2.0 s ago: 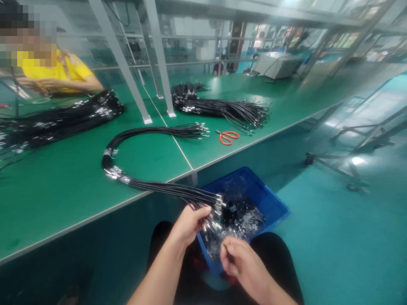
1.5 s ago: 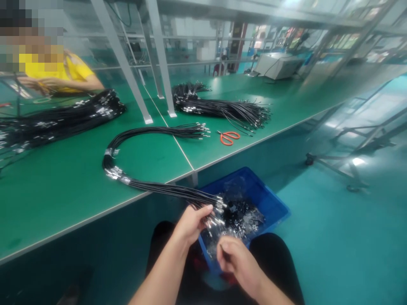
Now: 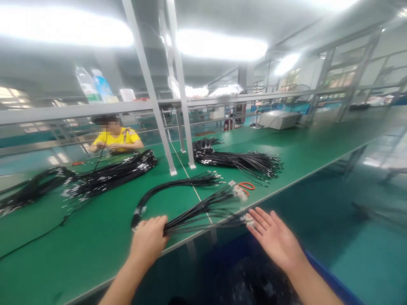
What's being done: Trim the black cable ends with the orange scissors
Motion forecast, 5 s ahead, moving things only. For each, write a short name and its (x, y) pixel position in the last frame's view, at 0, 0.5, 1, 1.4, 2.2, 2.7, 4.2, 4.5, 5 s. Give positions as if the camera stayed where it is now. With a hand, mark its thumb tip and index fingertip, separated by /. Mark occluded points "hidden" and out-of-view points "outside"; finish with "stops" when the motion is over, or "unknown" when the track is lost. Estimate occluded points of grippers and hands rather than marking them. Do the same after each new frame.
bundle of black cables: (137, 222) (151, 242) (151, 237) (147, 238) (147, 239) (145, 240) (151, 225) (149, 235) (152, 234)
orange scissors: (245, 187) (245, 187) (245, 187) (245, 187) (245, 187) (241, 191) (212, 210) (214, 222) (232, 212)
left hand: (165, 230)/(167, 230) (199, 231)/(191, 230) (201, 217)/(199, 214) (198, 219)/(200, 218) (195, 216)/(194, 219) (185, 230)/(182, 237) (190, 219)/(191, 217) (191, 220)/(191, 225) (198, 215)/(194, 214)
right hand: (267, 210)/(253, 211) (228, 233)/(220, 218) (224, 229)/(215, 216) (219, 240)/(209, 225) (206, 228)/(204, 213) (241, 192)/(242, 187) (218, 219)/(209, 215) (218, 231)/(208, 225) (230, 214)/(229, 208)

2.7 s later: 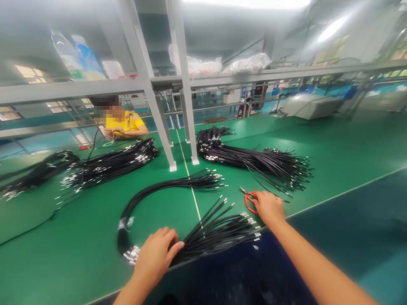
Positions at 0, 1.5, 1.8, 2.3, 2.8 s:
bundle of black cables: (128, 252) (139, 232) (136, 243) (141, 241) (146, 243)
orange scissors: (251, 200) (210, 230) (211, 242) (237, 228) (228, 227)
left hand: (179, 239)/(175, 246) (187, 225)/(188, 223) (188, 226)/(187, 232) (196, 221)/(192, 218) (207, 220)/(205, 214)
right hand: (251, 198)/(252, 192) (218, 234)/(207, 227) (216, 246)/(205, 237) (233, 225)/(233, 217) (224, 224)/(222, 212)

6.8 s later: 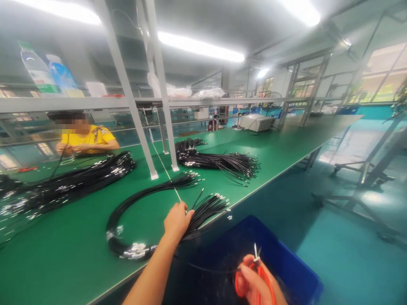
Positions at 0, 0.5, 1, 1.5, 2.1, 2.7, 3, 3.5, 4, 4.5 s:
orange scissors: (256, 271) (263, 269) (269, 277) (274, 281) (260, 269) (259, 265) (259, 265) (248, 268) (252, 264) (259, 261)
single black cable: (216, 270) (191, 271) (192, 274) (191, 274) (190, 266) (185, 262) (182, 258) (190, 276) (174, 253) (178, 255)
left hand: (192, 210)/(190, 210) (237, 274)/(243, 277) (240, 278)/(246, 287) (239, 279)/(245, 291) (240, 261)/(240, 272) (231, 249)/(230, 256) (235, 248)/(242, 247) (234, 262)/(245, 272) (224, 261)/(228, 271) (231, 257)/(234, 273)
right hand: (242, 261)/(245, 258) (246, 260)/(250, 259) (250, 266)/(254, 267) (252, 265)/(258, 266) (242, 259)/(246, 257) (243, 254)/(246, 254) (240, 255)/(243, 254) (232, 261)/(233, 261) (238, 260)/(238, 252) (242, 254)/(246, 252)

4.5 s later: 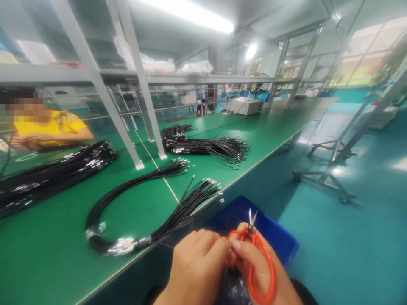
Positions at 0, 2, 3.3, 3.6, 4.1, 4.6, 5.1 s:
orange scissors: (252, 242) (233, 264) (237, 264) (250, 256) (241, 248) (247, 247) (259, 237)
single black cable: (169, 247) (182, 243) (182, 243) (183, 244) (180, 250) (172, 247) (174, 253)
left hand: (225, 241)/(228, 255) (222, 244)/(220, 248) (219, 243)/(222, 248) (222, 243)/(225, 246) (224, 246)/(226, 254) (219, 240)/(216, 243) (228, 265)/(229, 265)
right hand: (236, 238)/(239, 234) (217, 270)/(227, 263) (222, 273)/(231, 266) (233, 256)/(241, 248) (227, 240)/(236, 231) (231, 245)/(236, 237) (243, 234)/(246, 228)

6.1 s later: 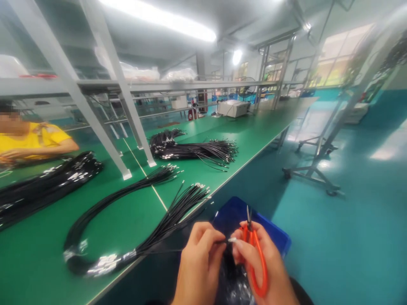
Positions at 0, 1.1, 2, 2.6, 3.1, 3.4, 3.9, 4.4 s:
orange scissors: (251, 239) (233, 242) (232, 242) (231, 242) (229, 240) (230, 239) (230, 237) (228, 253)
single black cable: (172, 251) (162, 255) (158, 255) (159, 254) (153, 255) (155, 254) stops
left hand: (221, 241)/(226, 244) (218, 239)/(218, 249) (214, 238)/(212, 245) (215, 238)/(212, 244) (202, 242)/(213, 247) (205, 247)/(211, 241) (211, 250)/(210, 256) (210, 249)/(208, 255)
right hand: (233, 236)/(242, 224) (220, 241)/(225, 232) (220, 243)/(221, 237) (221, 242)/(222, 237) (219, 241)/(223, 233) (220, 240)/(222, 233) (213, 237)/(221, 227) (209, 240)/(216, 232)

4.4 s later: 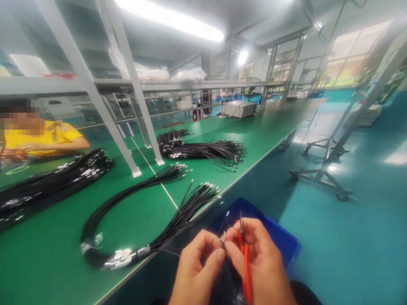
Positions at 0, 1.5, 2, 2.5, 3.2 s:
orange scissors: (245, 252) hidden (239, 265) (250, 254) (241, 243)
left hand: (224, 247)/(222, 254) (217, 238)/(222, 243) (221, 241)/(225, 249) (222, 242)/(227, 249) (223, 243)/(228, 254)

